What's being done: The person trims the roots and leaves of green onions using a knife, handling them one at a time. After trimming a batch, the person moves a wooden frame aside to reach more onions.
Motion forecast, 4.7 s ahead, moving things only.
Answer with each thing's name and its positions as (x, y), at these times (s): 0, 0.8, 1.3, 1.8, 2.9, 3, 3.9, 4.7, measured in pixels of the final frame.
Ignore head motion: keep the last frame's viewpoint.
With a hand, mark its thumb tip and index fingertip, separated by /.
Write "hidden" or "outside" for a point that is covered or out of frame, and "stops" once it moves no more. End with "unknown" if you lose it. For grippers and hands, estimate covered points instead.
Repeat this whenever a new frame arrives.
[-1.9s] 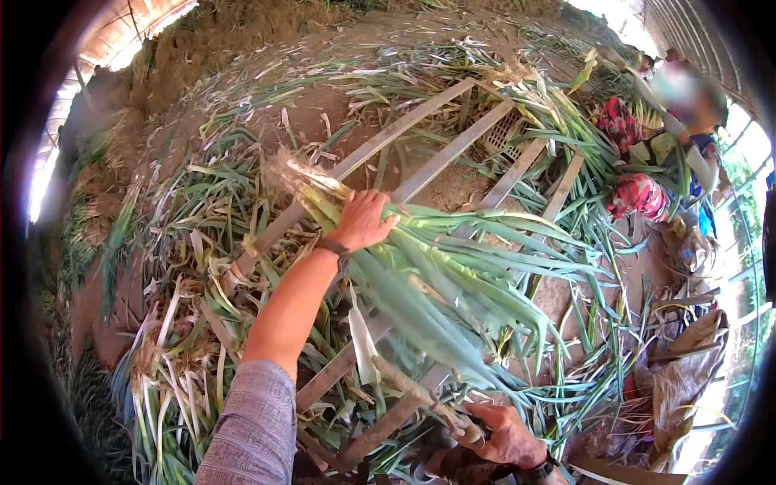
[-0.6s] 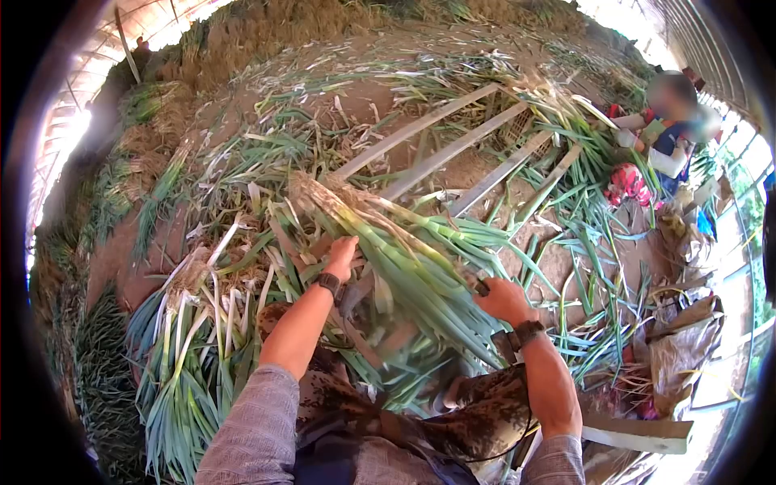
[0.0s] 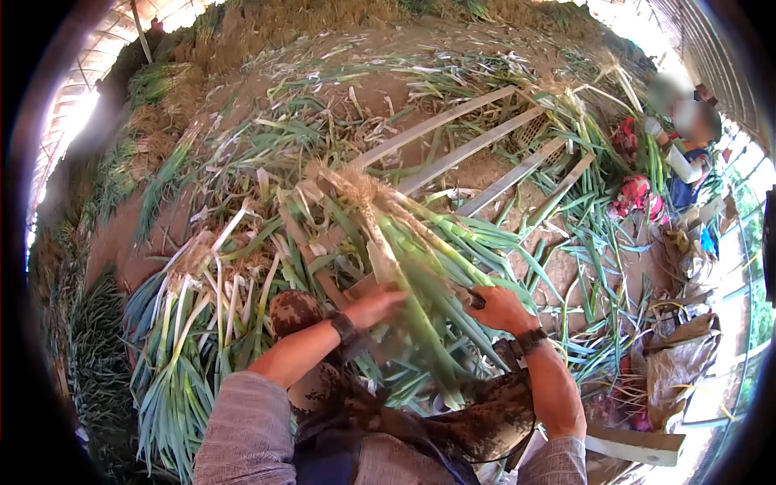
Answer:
dark-handled knife: (452, 287) (448, 311) (442, 310) (429, 300) (409, 286) (409, 282) (421, 270) (443, 269)
single green onion: (398, 285) (396, 279) (387, 275) (384, 273) (363, 275) (363, 271) (369, 249) (401, 245)
left hand: (405, 285)/(410, 283) (394, 263)/(390, 260) (376, 267)/(373, 262) (368, 269)/(366, 266) (357, 251)/(349, 253) (359, 246)/(351, 250) (347, 221)/(357, 221) (377, 200)/(389, 205)
right hand: (467, 306)/(475, 297) (472, 326)/(481, 322) (462, 323)/(472, 318) (443, 313)/(454, 310) (425, 301)/(433, 296) (421, 294)/(431, 290) (427, 285)/(432, 272) (449, 286)/(458, 282)

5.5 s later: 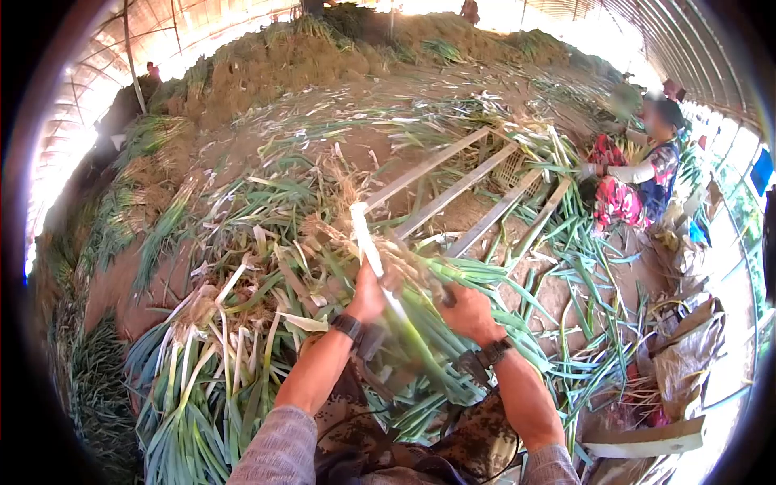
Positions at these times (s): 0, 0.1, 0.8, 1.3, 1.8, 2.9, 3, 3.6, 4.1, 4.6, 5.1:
dark-handled knife: (433, 281) (432, 293) (435, 303) (432, 335) (433, 339) (451, 326) (454, 319) (453, 324) (464, 319) (469, 331) (466, 335)
single green onion: (393, 303) (393, 306) (387, 315) (350, 302) (118, 173) hidden hidden hidden hidden hidden hidden
single green onion: hidden hidden hidden hidden hidden hidden hidden (389, 286) (398, 277) (412, 305) (403, 298)
left hand: (369, 244)/(382, 270) (369, 244)/(382, 270) (359, 252)/(376, 277) (320, 259)/(333, 265) (128, 147)/(129, 152) (426, 301)/(430, 306) (417, 306)/(419, 308) (377, 272)/(373, 274) (386, 258)/(384, 261) (405, 290)/(410, 292) (390, 281)/(393, 281)
right hand: (435, 296)/(443, 291) (440, 301)/(446, 295) (444, 314)/(451, 306) (449, 345)/(455, 334) (450, 356)/(453, 338) (461, 339)/(465, 317) (466, 336)/(471, 321) (466, 343)/(470, 331) (474, 337)/(477, 323) (482, 348)/(484, 330) (478, 352)/(483, 336)

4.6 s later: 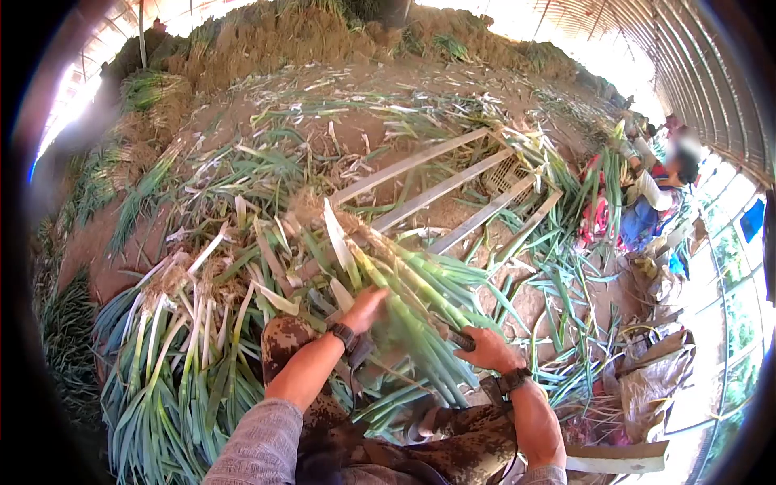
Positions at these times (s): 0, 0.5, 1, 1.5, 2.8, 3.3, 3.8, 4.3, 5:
dark-handled knife: (446, 331) (443, 334) (441, 334) (428, 322) (440, 334) (427, 315) (432, 329) (438, 316) (433, 306)
single green onion: (390, 297) (382, 289) (384, 294) (380, 293) (388, 306) (385, 296) (384, 298) (391, 299) (404, 306)
left hand: (385, 281)/(389, 284) (370, 269)/(373, 271) (369, 285)/(382, 289) (366, 285)/(378, 286) (382, 304)/(389, 309) (385, 298)/(371, 299) (386, 282)/(382, 286) (380, 266)/(380, 267) (395, 279)/(400, 279)
right hand: (458, 349)/(462, 331) (453, 354)/(459, 337) (455, 350)/(459, 336) (441, 339)/(443, 325) (453, 349)/(456, 339) (440, 327)/(446, 316) (449, 347)/(448, 336) (450, 333)/(453, 320) (440, 321)/(444, 303)

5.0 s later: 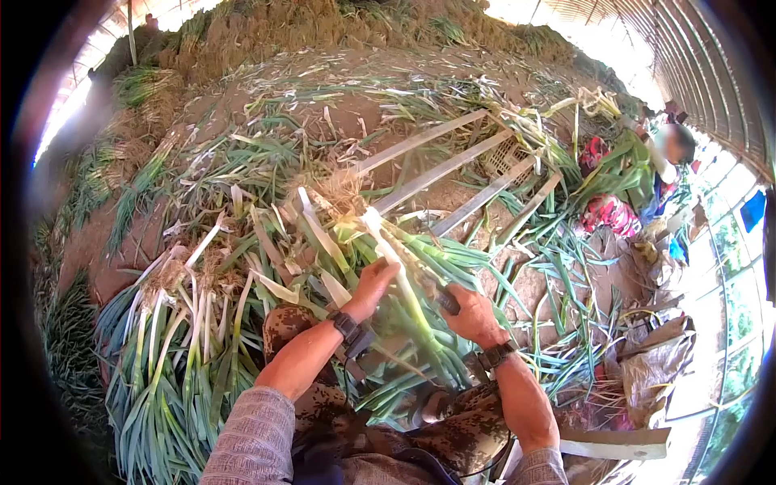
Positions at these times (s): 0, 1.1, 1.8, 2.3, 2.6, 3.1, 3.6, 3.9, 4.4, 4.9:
dark-handled knife: (435, 290) (421, 282) (410, 286) (425, 304) (424, 332) (446, 314) (432, 305) (417, 295) (415, 286) (455, 311)
single green onion: (406, 291) (382, 296) (377, 293) (376, 292) (338, 253) (124, 153) hidden hidden hidden hidden
single green onion: hidden hidden hidden hidden hidden hidden (380, 261) (371, 255) (374, 258) (410, 290)
left hand: (396, 263)/(402, 263) (352, 239)/(381, 274) (347, 239)/(373, 252) (362, 246)/(365, 251) (305, 191)/(316, 197) unknown
right hand: (443, 305)/(447, 287) (429, 295)/(433, 274) (419, 304)/(420, 284) (440, 324)/(438, 303) (444, 352)/(437, 331) (469, 339)/(468, 324) (449, 321)/(454, 313) (436, 309)/(438, 302) (428, 300)/(431, 289) (467, 327)/(469, 311)

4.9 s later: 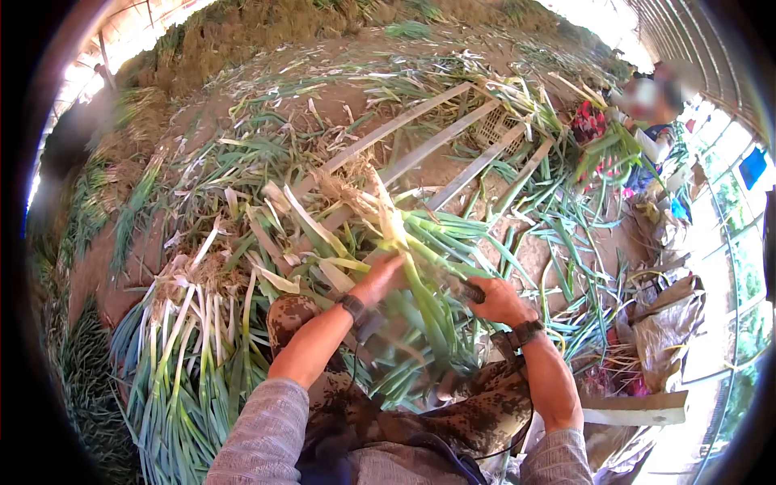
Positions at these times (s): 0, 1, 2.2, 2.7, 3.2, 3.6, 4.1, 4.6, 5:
dark-handled knife: (456, 284) (449, 273) (428, 258) (421, 253) (426, 240) (426, 247) (514, 216) (436, 290) (464, 281)
single green onion: (409, 267) (391, 237) (384, 249) (372, 260) (370, 260) (373, 268) (364, 287) (157, 174) (83, 268)
left hand: (405, 254)/(411, 255) (367, 195)/(375, 194) (365, 214)/(370, 213) (343, 201)/(366, 226) (348, 202)/(369, 234) (357, 206)/(370, 243) (329, 232)/(359, 251) (97, 70)/(127, 77) (105, 202)/(92, 188)
right hand: (470, 299)/(470, 283) (461, 290)/(463, 274) (436, 275)/(436, 256) (435, 268)/(431, 245) (436, 263)/(437, 243) (442, 268)/(443, 247) (498, 231)/(500, 230) (456, 308)/(452, 293) (485, 299)/(486, 289)

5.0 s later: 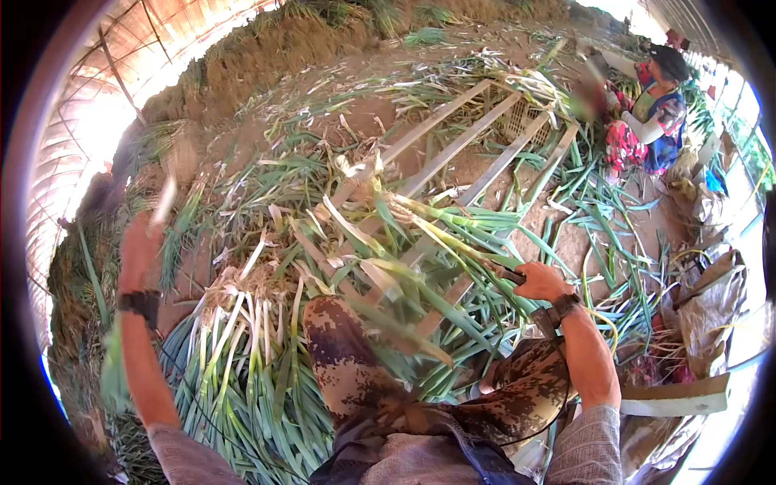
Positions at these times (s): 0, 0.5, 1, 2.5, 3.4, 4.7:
dark-handled knife: (497, 269) (509, 289) (514, 275) (489, 277) (490, 291) (464, 249)
single green onion: (456, 246) (456, 246) (456, 246) (422, 255) (426, 262) (427, 230)
left hand: (154, 218)/(140, 208) (446, 234)/(447, 235) (455, 277)/(450, 270) (427, 249)/(439, 251) (414, 245)/(423, 249) (421, 218)/(423, 213)
right hand: (518, 286)/(519, 276) (523, 304)/(522, 292) (525, 293)/(528, 277) (510, 294)/(510, 282) (510, 304)/(507, 288) (477, 265)/(476, 251)

